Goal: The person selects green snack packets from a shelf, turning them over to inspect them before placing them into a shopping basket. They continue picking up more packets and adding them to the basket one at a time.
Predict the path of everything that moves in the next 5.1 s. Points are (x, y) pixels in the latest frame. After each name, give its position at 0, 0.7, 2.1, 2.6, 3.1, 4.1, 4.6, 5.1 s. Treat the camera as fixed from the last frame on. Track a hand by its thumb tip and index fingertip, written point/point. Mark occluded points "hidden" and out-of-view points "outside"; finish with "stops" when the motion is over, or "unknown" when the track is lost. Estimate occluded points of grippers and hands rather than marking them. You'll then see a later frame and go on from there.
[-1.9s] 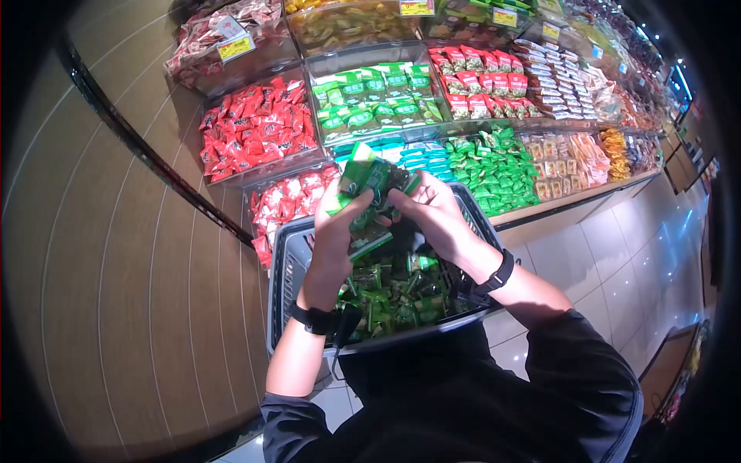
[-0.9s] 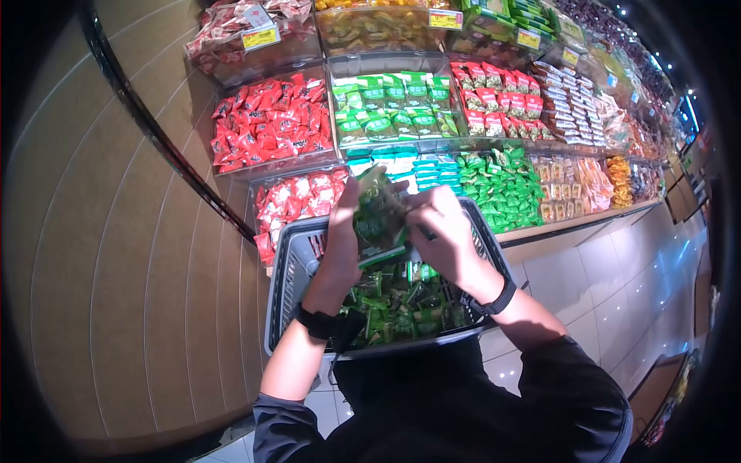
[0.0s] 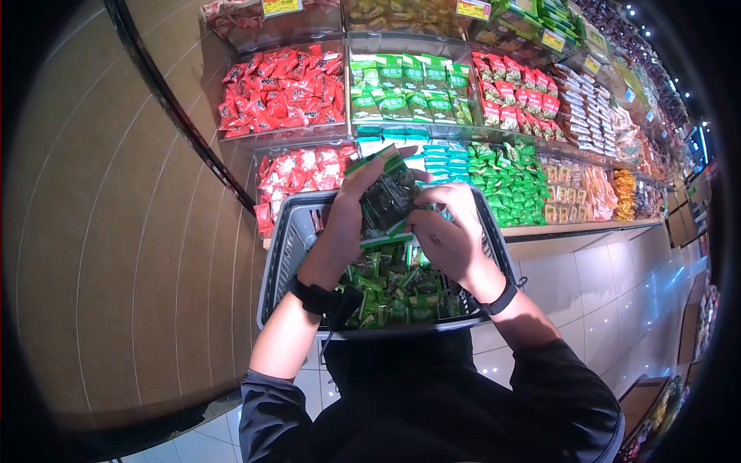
green raisin packet: (386, 190) (392, 196) (424, 157) (424, 175) (370, 99) stops
green raisin packet: (384, 233) (383, 235) (402, 212) (390, 219) (384, 216) stops
left hand: (371, 151)/(413, 152) (365, 149)/(407, 149) (407, 176)/(410, 173) (406, 185)/(405, 180) (401, 178)/(403, 179) (389, 173)/(398, 171) (380, 169)/(403, 172) (381, 168)/(407, 171)
right hand: (420, 225)/(414, 222) (415, 221)/(422, 223) (428, 193)/(424, 186) (433, 181)/(422, 161) (372, 83)/(370, 87) (366, 100)/(373, 82) (376, 139)/(372, 105) (371, 149)/(365, 107)

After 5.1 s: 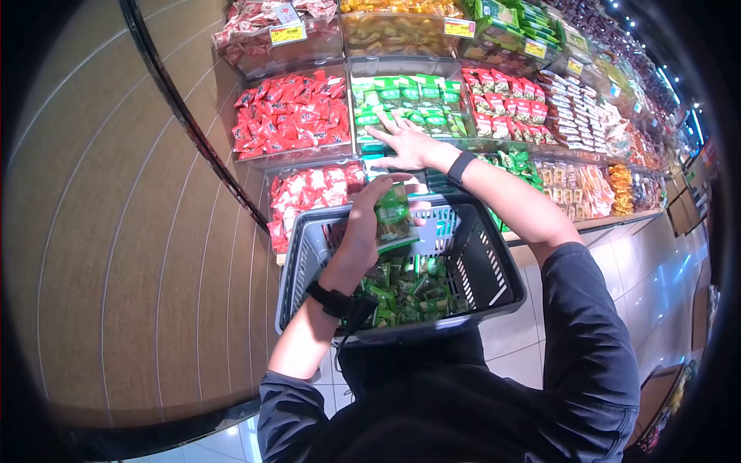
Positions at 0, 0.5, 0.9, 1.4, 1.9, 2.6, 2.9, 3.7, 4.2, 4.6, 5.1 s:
green raisin packet: (394, 218) (388, 204) (406, 196) (408, 200) (408, 201) (410, 202) (409, 113) (399, 119) stops
left hand: (387, 178)/(409, 180) (361, 165)/(397, 153) (387, 170)/(405, 161) (375, 167)/(427, 163) unknown
right hand: (376, 164)/(368, 127) (405, 219)/(408, 229) (420, 219)/(419, 202) (416, 249)/(415, 241) (416, 249)/(415, 241) (418, 194)/(418, 190) (412, 99)/(415, 99) (395, 155)/(393, 153) (391, 285)/(383, 253) (367, 285)/(377, 259) (362, 294)/(356, 269)

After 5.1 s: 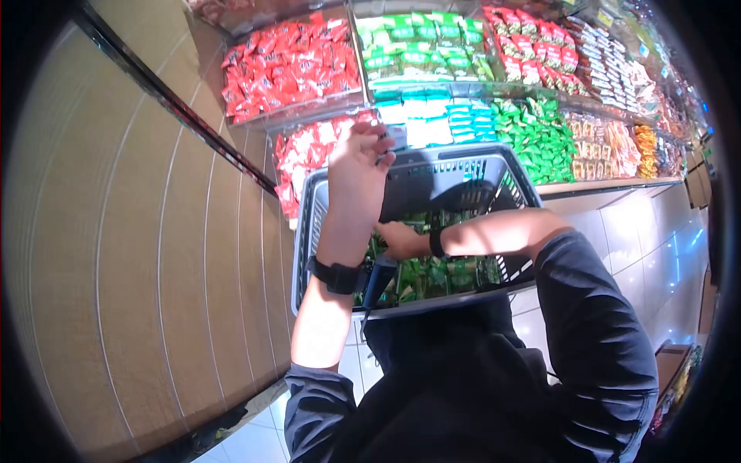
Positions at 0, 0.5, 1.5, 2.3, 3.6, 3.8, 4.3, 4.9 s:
green raisin packet: hidden (422, 215) (428, 150) (469, 149) (439, 157) (436, 158) (436, 156) (460, 122)
green raisin packet: hidden (413, 205) (391, 133) (425, 157) (393, 134) (388, 135) (387, 135) (391, 141)
left hand: (370, 138)/(365, 125) (366, 131)/(366, 115) (417, 119)/(430, 111) (459, 162)/(455, 143) (410, 117)/(427, 129) (409, 119)/(425, 131) (411, 119)/(424, 125) (399, 115)/(419, 123)
right hand: (385, 257)/(376, 229) (422, 219)/(404, 188) (450, 168)/(448, 152) (493, 131)/(483, 126) (449, 189)/(457, 193) (450, 187)/(458, 192) (448, 187)/(458, 190) (469, 161)/(487, 158)

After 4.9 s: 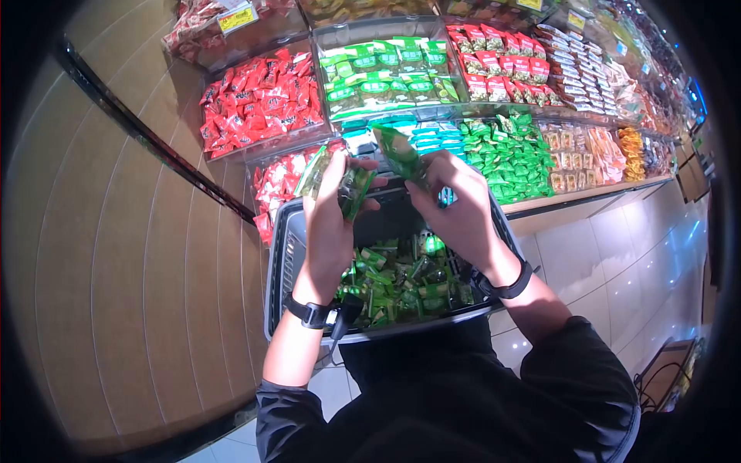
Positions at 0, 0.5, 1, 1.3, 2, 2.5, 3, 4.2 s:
green raisin packet: (399, 155) (363, 211) (366, 216) (367, 220) (378, 187) (369, 186) (399, 171) (399, 197)
left hand: (337, 155)/(360, 160) (339, 167)/(372, 164) (340, 195)/(363, 164) (337, 210)/(364, 167) (353, 165)/(368, 160) (319, 161)/(352, 155) (327, 159)/(358, 161) (382, 223)/(369, 150)
right hand: (411, 193)/(427, 188) (396, 232)/(393, 227) (401, 215)/(407, 219) (406, 221)/(413, 225) (406, 193)/(414, 198) (405, 194)/(409, 199) (424, 183)/(432, 171) (432, 182)/(438, 177)

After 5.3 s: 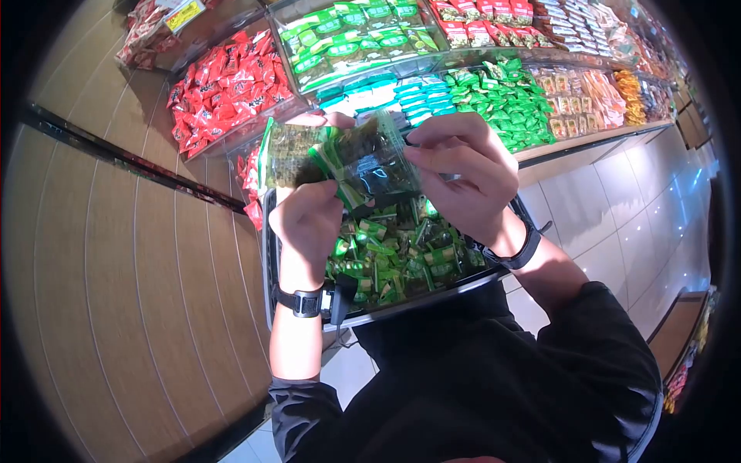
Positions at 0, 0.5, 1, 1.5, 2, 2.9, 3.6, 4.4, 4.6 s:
green raisin packet: (367, 161) (357, 157) (358, 165) (358, 168) (356, 170) (360, 168) (394, 172) (430, 198) (430, 195)
green raisin packet: (294, 155) (284, 154) (281, 156) (272, 161) (276, 161) (281, 156) (310, 168) (344, 189) (344, 185)
left hand: (323, 189)/(320, 128) (306, 163)/(327, 137) (315, 161)/(308, 122) (310, 165)/(306, 121) (313, 167)/(306, 123) (321, 162)/(310, 122) (371, 205)/(343, 134) (398, 231)/(379, 167) (398, 228)/(377, 166)
right hand: (412, 154)/(419, 162) (398, 167)/(405, 165) (407, 173)/(403, 173) (409, 181)/(402, 176) (404, 165)/(403, 166) (406, 162)/(404, 164) (432, 127)/(426, 135) (436, 156)/(436, 168) (434, 151)/(431, 164)

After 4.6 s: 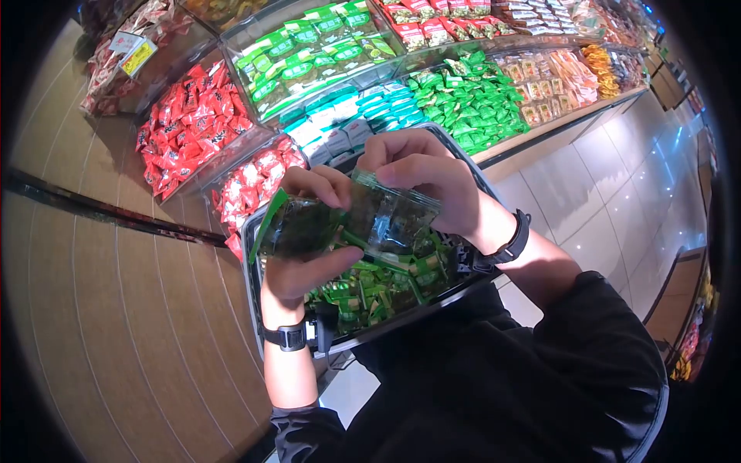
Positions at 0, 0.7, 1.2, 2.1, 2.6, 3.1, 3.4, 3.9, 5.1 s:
green raisin packet: (389, 222) (389, 207) (384, 198) (348, 186) (353, 34) (344, 56) (343, 56) (336, 57) (319, 66)
green raisin packet: (300, 226) (301, 217) (296, 211) (295, 193) (298, 203) (299, 203) (302, 202) (315, 204) (371, 179)
left hand: (361, 260)/(330, 201) (364, 249)/(331, 190) (365, 234)/(329, 181) (325, 189)/(330, 163) (310, 181)/(323, 169) (319, 187)/(327, 172) (312, 181)/(321, 166) (324, 186)/(323, 171) (383, 205)/(372, 164)
right hand: (387, 175)/(388, 188) (389, 157)/(396, 176) (391, 145)/(389, 169) (336, 174)/(340, 151) (343, 21)/(349, 15) (334, 55)/(334, 46) (336, 51)/(337, 41) (334, 52)/(337, 47) (371, 138)/(379, 144)

